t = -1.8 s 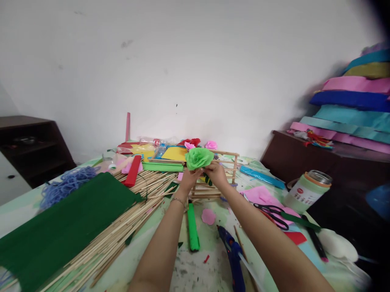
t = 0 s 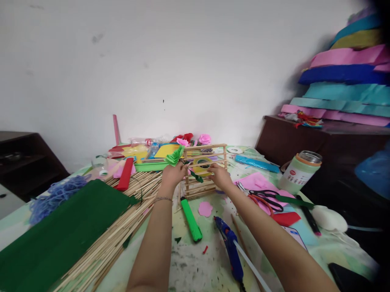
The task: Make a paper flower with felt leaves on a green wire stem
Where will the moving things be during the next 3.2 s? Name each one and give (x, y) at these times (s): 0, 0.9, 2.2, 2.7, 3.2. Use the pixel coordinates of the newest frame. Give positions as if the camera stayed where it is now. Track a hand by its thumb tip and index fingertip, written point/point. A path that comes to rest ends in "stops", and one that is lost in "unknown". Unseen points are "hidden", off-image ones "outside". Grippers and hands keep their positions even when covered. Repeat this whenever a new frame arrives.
right hand: (206, 172)/(206, 169) (230, 166)/(231, 162) (225, 172)/(224, 169) unknown

